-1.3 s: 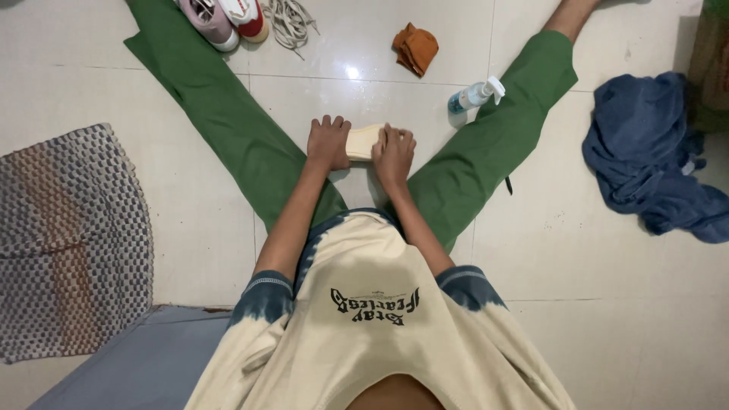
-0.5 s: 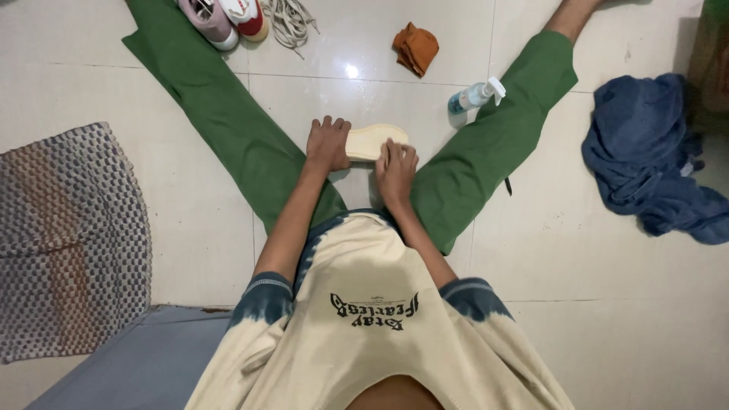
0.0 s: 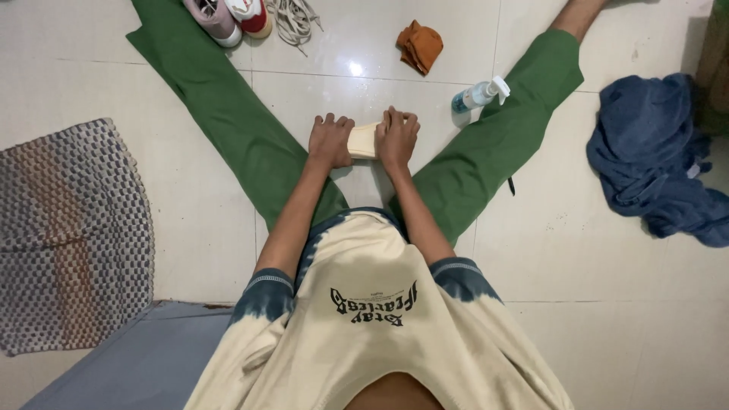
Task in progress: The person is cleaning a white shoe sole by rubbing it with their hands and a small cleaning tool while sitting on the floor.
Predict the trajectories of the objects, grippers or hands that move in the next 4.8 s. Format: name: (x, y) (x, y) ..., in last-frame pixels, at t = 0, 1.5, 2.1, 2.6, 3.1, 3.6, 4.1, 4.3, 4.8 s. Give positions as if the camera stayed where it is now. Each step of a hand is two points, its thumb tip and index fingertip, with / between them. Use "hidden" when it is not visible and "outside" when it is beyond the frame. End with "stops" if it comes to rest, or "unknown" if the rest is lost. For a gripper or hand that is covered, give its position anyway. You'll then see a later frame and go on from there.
small wooden scrub brush: (390, 124) (389, 144) (386, 124) (387, 134) (391, 154) (386, 123) (386, 128) (386, 119) (388, 129)
right hand: (384, 127)/(392, 110) (383, 148)/(389, 129) (379, 128)/(389, 109) (381, 136)/(387, 120) (384, 157)/(390, 137) (380, 126)/(387, 109) (379, 133)/(386, 115) (379, 124)/(388, 105) (381, 133)/(389, 114)

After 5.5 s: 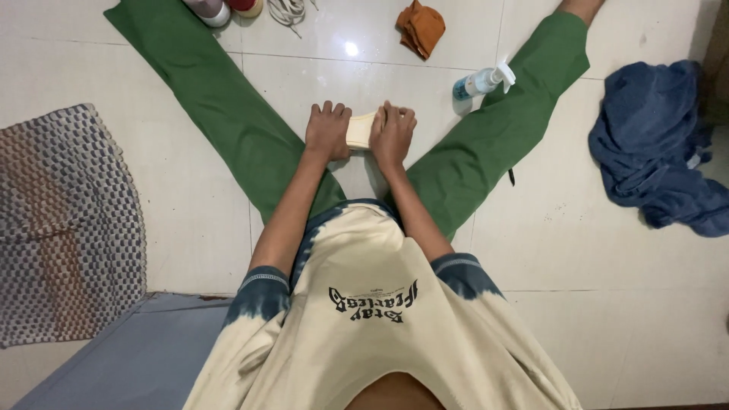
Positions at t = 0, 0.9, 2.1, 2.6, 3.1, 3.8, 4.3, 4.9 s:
small wooden scrub brush: (385, 118) (385, 107) (396, 156) (389, 104) (389, 131) (416, 159) (392, 110) (396, 147)
right hand: (378, 115)/(386, 104) (377, 103)/(387, 92) (389, 153)/(401, 137) (383, 100)/(390, 85) (381, 133)/(388, 116) (423, 147)/(428, 136) (388, 104)/(392, 93) (387, 142)/(393, 130)

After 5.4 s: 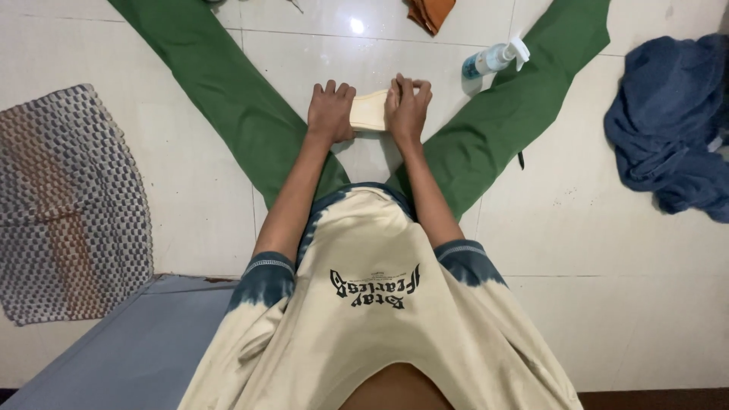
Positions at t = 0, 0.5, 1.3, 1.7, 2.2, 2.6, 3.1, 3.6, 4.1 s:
small wooden scrub brush: (400, 96) (412, 134) (393, 85) (398, 127) (391, 124) (395, 94) (389, 112) (392, 129) (388, 104)
right hand: (392, 93)/(400, 77) (417, 115)/(424, 103) (386, 79)/(392, 67) (386, 126)/(395, 110) (381, 121)/(389, 105) (387, 91)/(396, 77) (382, 112)/(389, 97) (382, 128)/(387, 108) (379, 107)/(387, 84)

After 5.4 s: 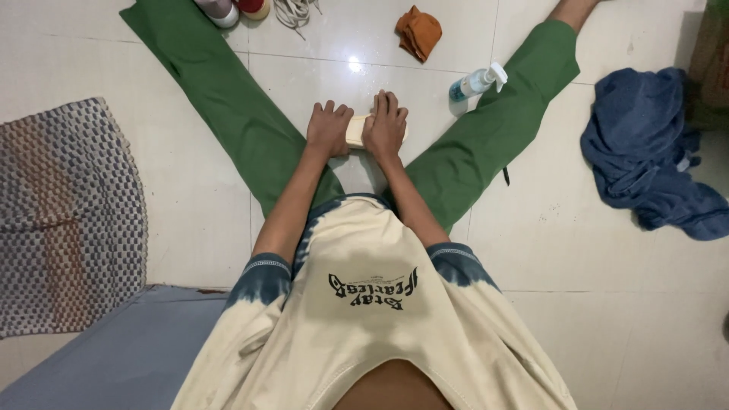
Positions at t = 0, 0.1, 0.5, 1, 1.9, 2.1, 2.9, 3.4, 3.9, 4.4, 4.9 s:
small wooden scrub brush: (379, 109) (379, 112) (379, 132) (382, 140) (381, 130) (381, 105) (384, 108) (384, 115) (385, 139) (384, 128) (380, 104)
right hand: (371, 118)/(381, 91) (372, 120)/(382, 94) (373, 141)/(380, 114) (375, 147)/(381, 121) (375, 140)/(380, 113) (372, 112)/(380, 88) (376, 118)/(383, 92) (377, 124)/(383, 99) (379, 147)/(382, 121) (378, 137)/(382, 112) (372, 112)/(381, 88)

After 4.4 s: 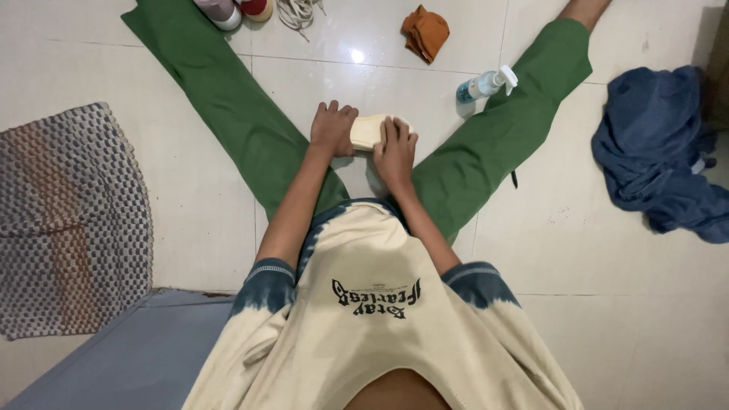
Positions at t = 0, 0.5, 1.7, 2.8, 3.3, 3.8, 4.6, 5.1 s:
small wooden scrub brush: (387, 134) (383, 109) (385, 123) (385, 150) (384, 129) (383, 115) (384, 131) (381, 116)
right hand: (381, 143)/(385, 117) (375, 117)/(384, 93) (377, 131)/(385, 106) (379, 158)/(382, 131) (378, 139)/(385, 112) (375, 125)/(383, 99) (377, 141)/(384, 112) (371, 124)/(379, 100)

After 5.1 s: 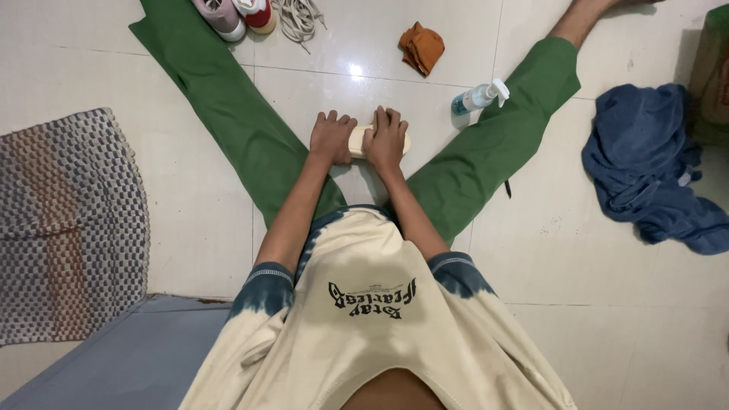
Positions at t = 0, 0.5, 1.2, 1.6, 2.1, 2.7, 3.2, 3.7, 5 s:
small wooden scrub brush: (379, 124) (382, 144) (380, 138) (382, 154) (382, 128) (385, 125) (385, 150) (385, 150) (386, 135)
right hand: (370, 132)/(378, 108) (376, 151)/(381, 126) (373, 146)/(378, 120) (376, 162)/(379, 135) (375, 137)/(383, 110) (377, 134)/(386, 109) (381, 157)/(384, 132) (378, 155)/(383, 131) (378, 145)/(388, 119)

